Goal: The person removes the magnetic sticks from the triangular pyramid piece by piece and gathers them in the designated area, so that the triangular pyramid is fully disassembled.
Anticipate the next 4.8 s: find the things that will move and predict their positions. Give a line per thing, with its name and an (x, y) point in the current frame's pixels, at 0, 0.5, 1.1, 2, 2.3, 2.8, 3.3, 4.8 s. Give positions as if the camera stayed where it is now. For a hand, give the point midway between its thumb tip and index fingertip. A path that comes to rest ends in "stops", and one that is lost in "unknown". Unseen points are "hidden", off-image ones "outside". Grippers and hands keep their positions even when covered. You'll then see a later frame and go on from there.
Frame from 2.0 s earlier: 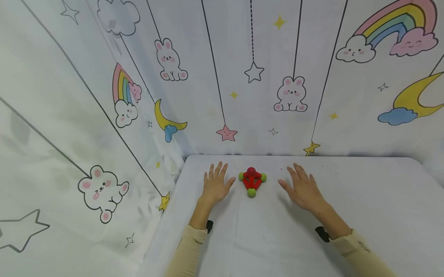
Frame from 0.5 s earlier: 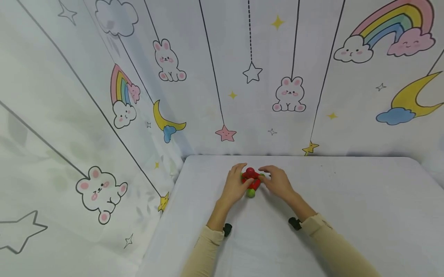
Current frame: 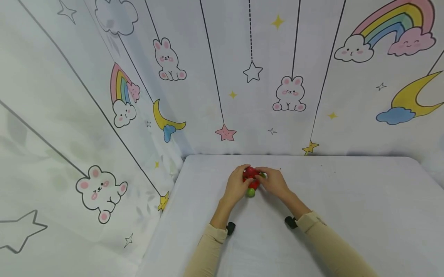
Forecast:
red magnetic ball: (250, 170) (251, 170) (250, 170) (247, 170) (245, 170) (238, 169) (234, 170) (232, 184)
red magnetic stick: (250, 182) hidden hidden (246, 180) (244, 180) (241, 180) (240, 181) (241, 189)
red magnetic stick: hidden hidden hidden hidden hidden (244, 171) (242, 171) (241, 180)
left hand: (253, 173) (253, 173) (253, 172) (250, 171) (247, 170) (242, 170) (238, 172) (236, 183)
right hand: (257, 173) (257, 174) (256, 175) (260, 175) (264, 174) (272, 174) (279, 177) (287, 182)

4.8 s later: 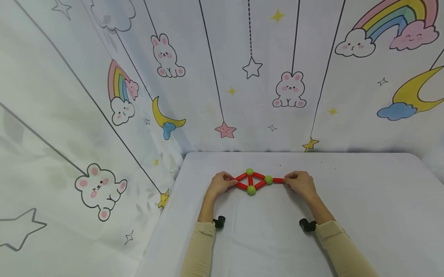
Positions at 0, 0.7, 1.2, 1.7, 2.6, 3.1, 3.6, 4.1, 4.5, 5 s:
red magnetic ball: (232, 182) (232, 182) (232, 181) (232, 181) (232, 181) (230, 180) (230, 180) (228, 176) (221, 172) (214, 168)
left hand: (236, 181) (230, 173) (231, 176) (234, 178) (234, 177) (232, 177) (232, 177) (230, 173) (222, 168) (215, 164)
right hand: (287, 179) (273, 173) (256, 176) (243, 179) (239, 182) (240, 181) (240, 182) stops

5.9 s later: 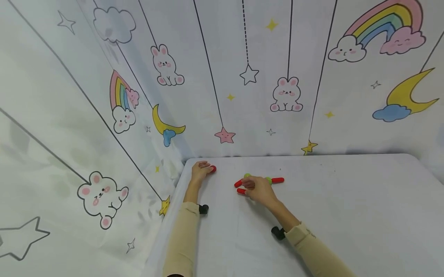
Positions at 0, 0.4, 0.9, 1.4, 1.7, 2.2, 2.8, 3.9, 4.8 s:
red magnetic stick: (242, 192) (242, 191) (242, 191) (242, 191) (242, 191) (242, 191) (244, 192) (243, 193) (225, 181)
left hand: (210, 165) (209, 165) (209, 164) (208, 161) (212, 163) (227, 173) (240, 183) (240, 186) (220, 175)
right hand: (245, 187) (246, 187) (248, 187) (249, 187) (252, 187) (252, 188) stops

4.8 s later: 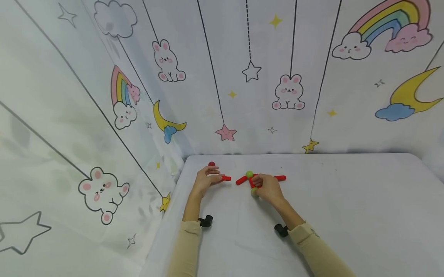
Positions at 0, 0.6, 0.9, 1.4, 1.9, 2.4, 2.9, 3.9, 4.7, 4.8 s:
red magnetic stick: (225, 178) (211, 174) (207, 175) (204, 175) stops
left hand: (220, 173) (206, 170) (202, 170) (199, 171) (198, 170) (198, 169) (202, 168) (232, 177) (237, 176) (236, 176)
right hand: (255, 188) (255, 188) (255, 188) (255, 188) (255, 188) (254, 188) (256, 184) (251, 173) stops

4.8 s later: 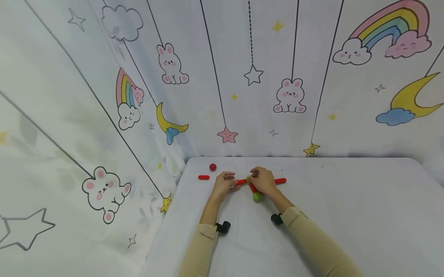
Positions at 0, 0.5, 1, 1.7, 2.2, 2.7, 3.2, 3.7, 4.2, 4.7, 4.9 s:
red magnetic stick: (241, 182) (240, 182) (238, 183) (237, 183) (237, 183) (229, 179) (216, 175) (205, 178) stops
left hand: (237, 178) (235, 179) (231, 177) (229, 177) (228, 176) (222, 173) (208, 170) (197, 173) stops

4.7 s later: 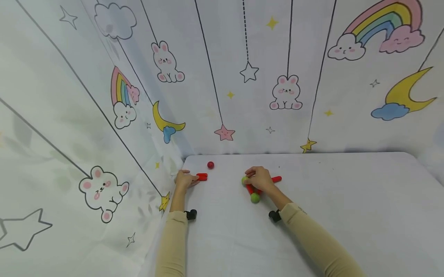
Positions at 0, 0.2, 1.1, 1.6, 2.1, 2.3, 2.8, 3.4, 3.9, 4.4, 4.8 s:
green magnetic ball: (255, 198) (255, 198) (255, 198) (256, 197) (251, 194) (248, 193) (248, 193) (248, 193) (247, 192) (245, 191) (237, 181)
left hand: (194, 175) (195, 174) (205, 171) (219, 172) (237, 178) (244, 182) (248, 184) (249, 185) (248, 184) (247, 183) (238, 174)
right hand: (246, 178) (248, 178) (258, 181) (260, 187) (256, 186) stops

